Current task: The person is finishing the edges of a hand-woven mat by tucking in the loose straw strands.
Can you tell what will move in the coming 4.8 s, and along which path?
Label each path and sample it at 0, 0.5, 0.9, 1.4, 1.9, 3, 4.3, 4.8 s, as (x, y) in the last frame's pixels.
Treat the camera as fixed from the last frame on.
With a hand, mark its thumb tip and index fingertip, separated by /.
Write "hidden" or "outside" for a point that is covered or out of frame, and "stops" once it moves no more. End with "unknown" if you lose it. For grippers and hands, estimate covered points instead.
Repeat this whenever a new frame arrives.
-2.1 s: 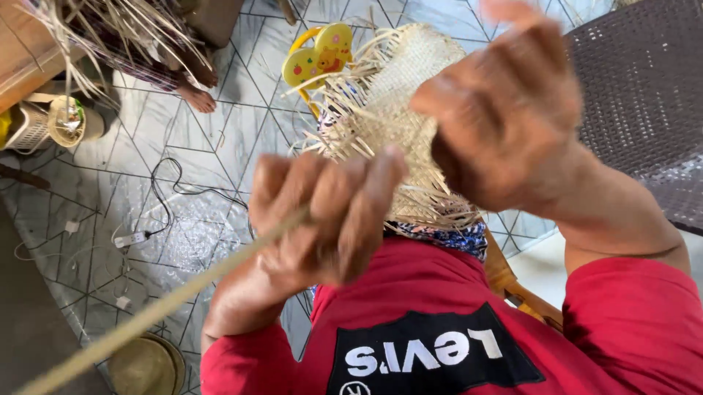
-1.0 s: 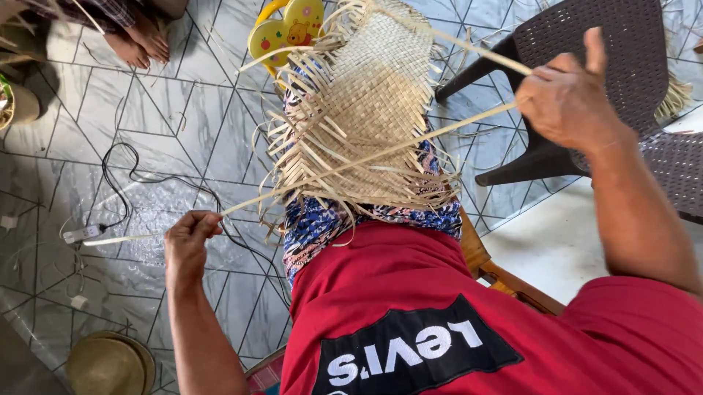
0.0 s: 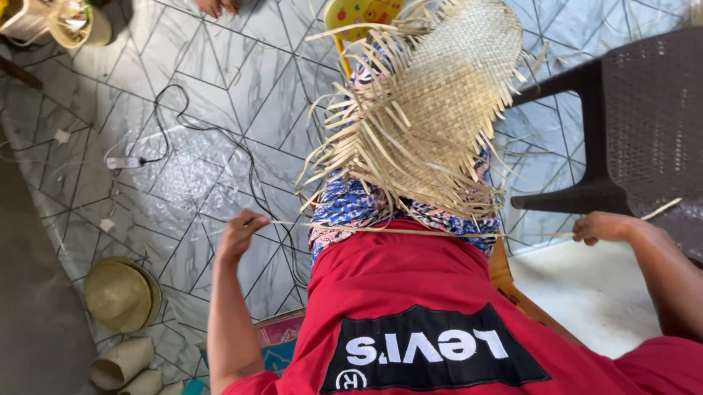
woven straw mat: (434, 110) (434, 110) (434, 110) (434, 110) (411, 90) (435, 99) (430, 109) (444, 92)
long straw strand: (423, 233) (445, 228) (469, 207) (505, 164) (520, 117) (538, 131) (582, 53) (613, 57)
left hand: (269, 219)/(268, 221) (266, 232)/(260, 235) (252, 234)/(246, 242) (256, 199)/(229, 185) (346, 105)/(308, 86) (379, 97)/(349, 85) (378, 98)/(347, 86) (390, 104)/(370, 92)
right hand: (579, 239)/(574, 240) (623, 211)/(621, 214) (653, 159)/(637, 157) (660, 95)/(638, 89) (630, 80)/(614, 67) (621, 99)/(611, 90) (631, 26)/(607, 21) unknown

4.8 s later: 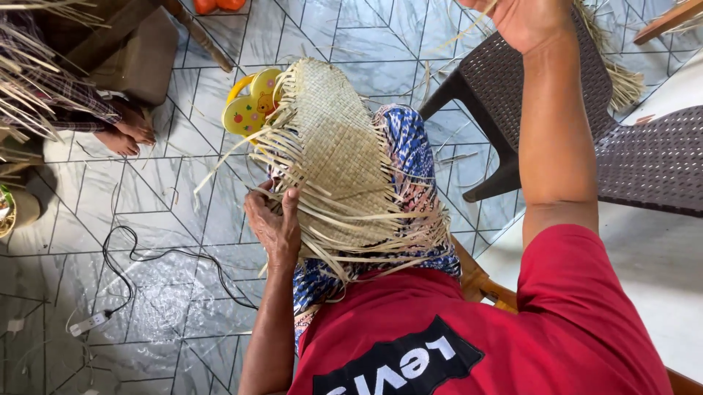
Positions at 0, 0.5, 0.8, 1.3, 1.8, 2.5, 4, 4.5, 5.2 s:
woven straw mat: (335, 159) (323, 155) (293, 158) (295, 170) (307, 176) (293, 177) (356, 166) stops
long straw strand: (457, 75) (482, 72) (502, 69) (469, 96) (481, 90) (473, 97) (394, 152) (356, 162) (351, 211)
left hand: (291, 192)/(273, 185) (279, 189)/(268, 194) (241, 215)/(238, 225) (246, 214)/(233, 220) (253, 218)/(242, 228) (234, 227)/(227, 230) (284, 219)/(256, 206) (278, 160)/(288, 164) (158, 197)/(169, 194)

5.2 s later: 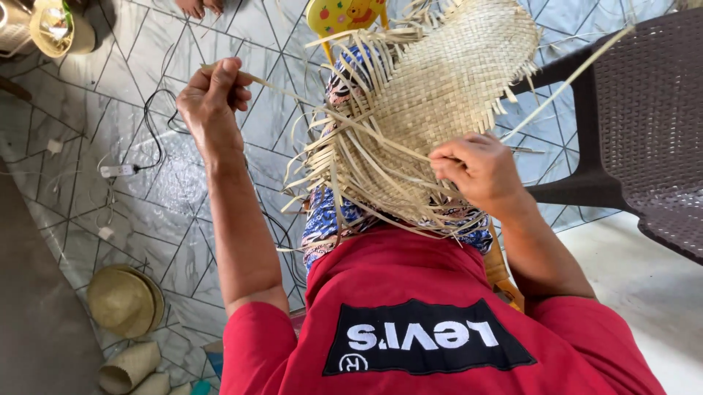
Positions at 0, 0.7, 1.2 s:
long straw strand: (423, 157) (648, 183) hidden
left hand: (232, 62)/(242, 65) (261, 149)/(258, 137) (340, 138)/(334, 137)
right hand: (440, 152)/(438, 158) (685, 173)/(690, 168) (659, 58)/(688, 66)

